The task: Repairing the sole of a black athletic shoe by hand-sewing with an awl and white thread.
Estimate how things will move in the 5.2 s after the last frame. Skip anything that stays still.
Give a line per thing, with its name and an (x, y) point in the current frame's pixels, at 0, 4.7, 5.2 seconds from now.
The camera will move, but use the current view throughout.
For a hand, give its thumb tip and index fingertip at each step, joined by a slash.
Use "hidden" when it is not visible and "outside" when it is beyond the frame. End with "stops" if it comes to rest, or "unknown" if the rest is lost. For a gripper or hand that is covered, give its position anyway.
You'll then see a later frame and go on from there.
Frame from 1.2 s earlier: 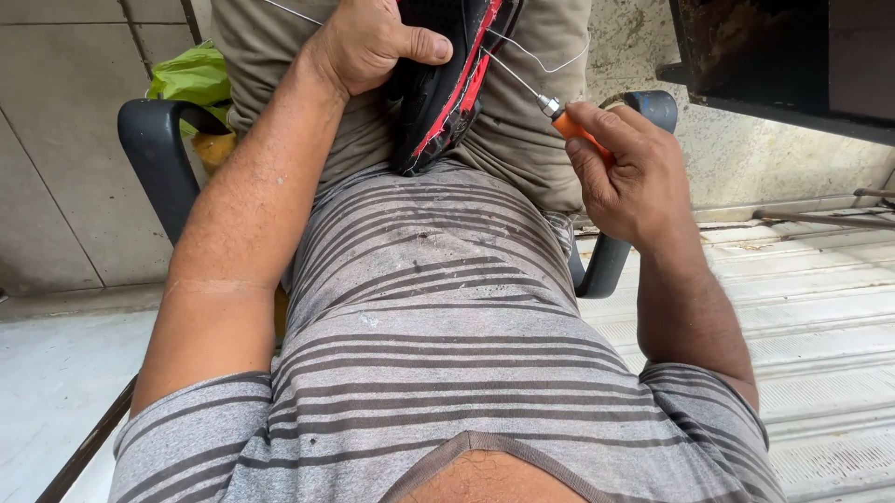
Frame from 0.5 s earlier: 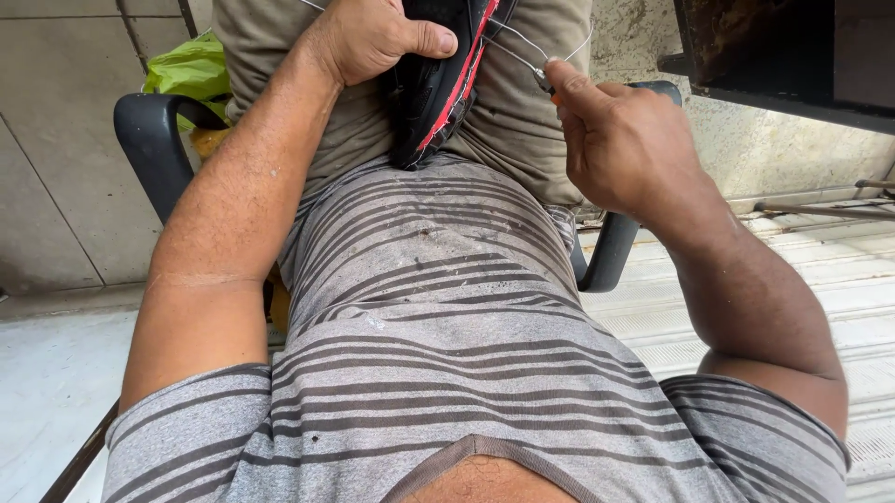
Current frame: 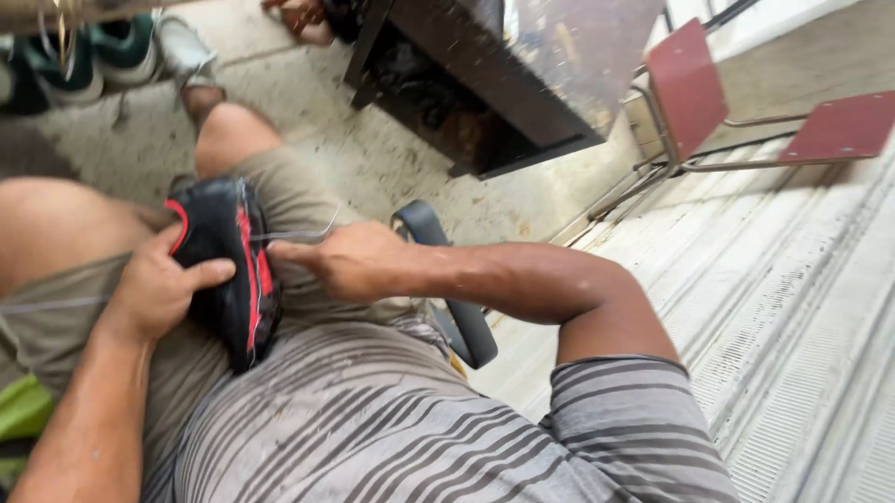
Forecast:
black athletic shoe with red trim: (231, 265) (276, 236) (279, 250)
awl with orange handle: (282, 247) (386, 219) (388, 217)
right hand: (325, 269)/(267, 246) (301, 225)/(307, 217) (303, 223)/(307, 216)

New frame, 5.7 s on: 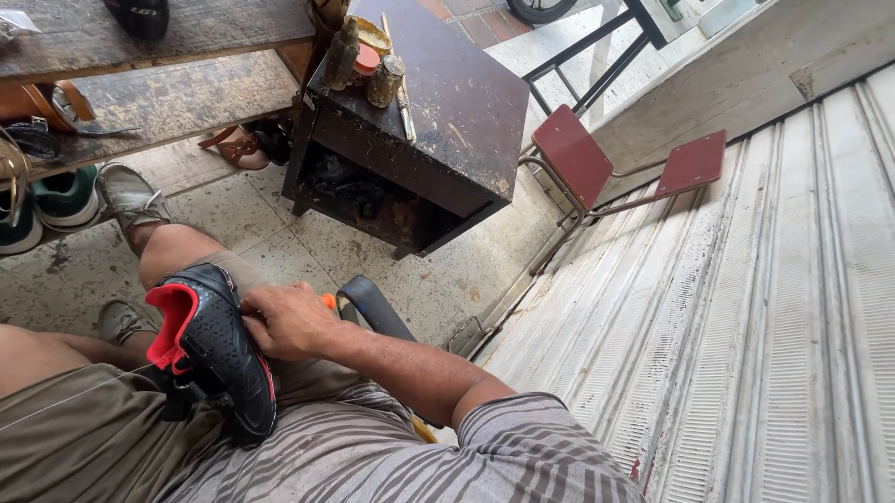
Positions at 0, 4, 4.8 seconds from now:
awl with orange handle: (326, 302) (314, 298) (228, 298)
left hand: (57, 175)/(40, 144) (130, 269)/(159, 218) (156, 317)/(115, 311)
right hand: (245, 322)/(248, 313) (242, 323)/(238, 319) (283, 434)/(185, 318)

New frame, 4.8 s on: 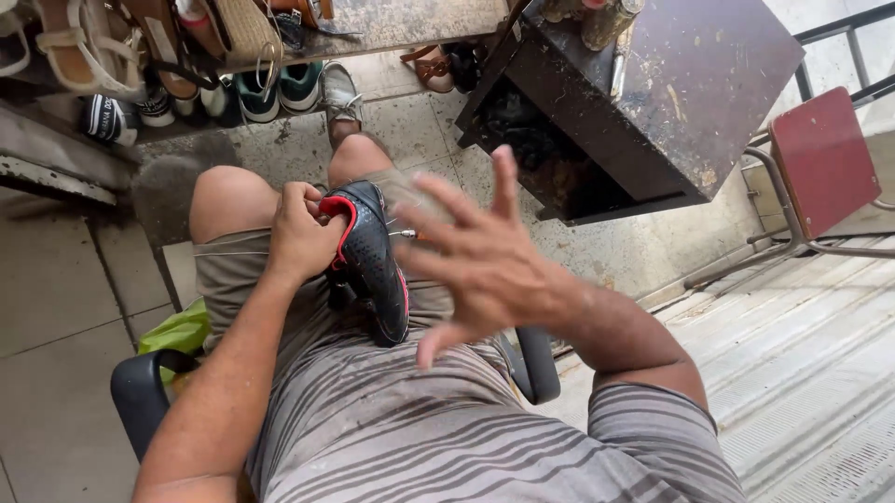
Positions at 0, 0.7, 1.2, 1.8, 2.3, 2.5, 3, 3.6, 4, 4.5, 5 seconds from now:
awl with orange handle: (410, 233) (467, 239) (468, 234) (469, 232) (464, 233) (426, 236) (426, 236) (432, 239) (471, 234) (420, 236) (420, 236)
white thread: (231, 251) (261, 238) (278, 231) (246, 266) stops
left hand: (342, 217)/(316, 202) (349, 256)/(352, 258) (236, 233)/(237, 231) (352, 248)/(348, 227) (372, 261)/(357, 236) (369, 263)/(351, 247) (372, 266)/(353, 250) (375, 265)/(357, 251) (371, 263)/(348, 250) (384, 261)/(356, 246) (378, 266)/(356, 242)
right hand: (419, 378)/(372, 240) (389, 257)/(390, 242) (398, 242)/(391, 234) (400, 241)/(395, 231) (395, 243)/(390, 234) (428, 208)/(453, 137) (524, 326)/(524, 321) (448, 265)/(440, 253) (395, 246)/(395, 238) (405, 331)/(398, 255) (667, 2)/outside

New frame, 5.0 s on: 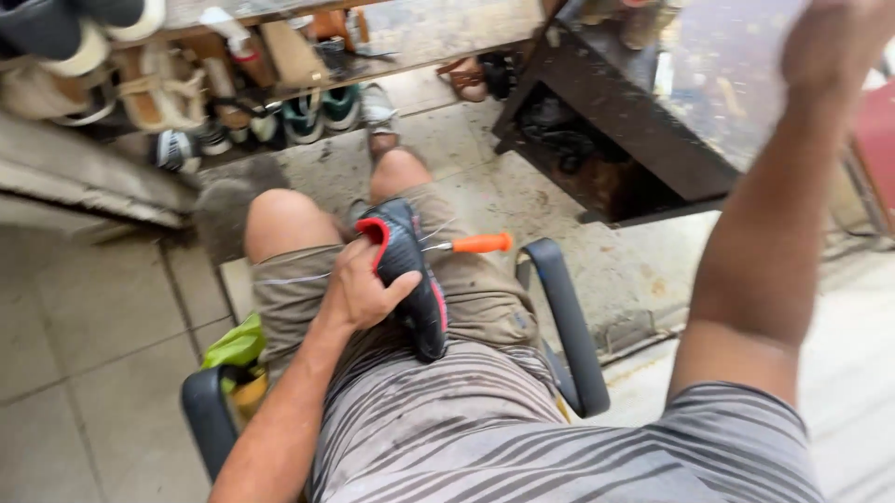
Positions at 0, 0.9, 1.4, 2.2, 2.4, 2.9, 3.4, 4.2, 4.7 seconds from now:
black athletic shoe with red trim: (408, 277) (401, 277) (395, 278) (374, 282) (371, 283) (360, 265) (363, 271) (368, 282) (369, 260)
awl with orange handle: (467, 245) (557, 226) (587, 219) (449, 344) (449, 344) (492, 309) (480, 338) stops
white thread: (296, 278) (296, 278) (445, 235) (390, 298) (390, 298) (416, 262) (418, 262) (419, 255) (399, 248)
left hand: (415, 275)/(393, 252) (402, 278)/(385, 272) (401, 271)/(374, 253) (382, 271)/(377, 253) (378, 269)/(369, 256) (356, 248)/(339, 244) unknown
right hand: outside (423, 266)/(422, 257) (473, 231)/(527, 223) (565, 294)/(619, 335) (587, 263)/(615, 288) (493, 324)/(487, 311) (447, 274)/(440, 268) (475, 248)/(479, 244) (419, 254)/(422, 253)

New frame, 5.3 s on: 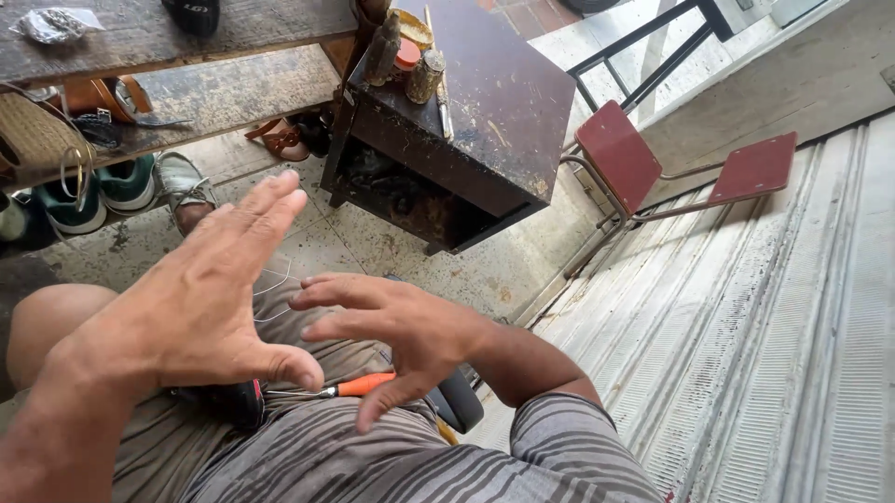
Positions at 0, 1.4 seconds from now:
left hand: (321, 391)/(302, 195) (401, 269)/(405, 235)
right hand: (368, 430)/(307, 333) (497, 123)/(488, 147)

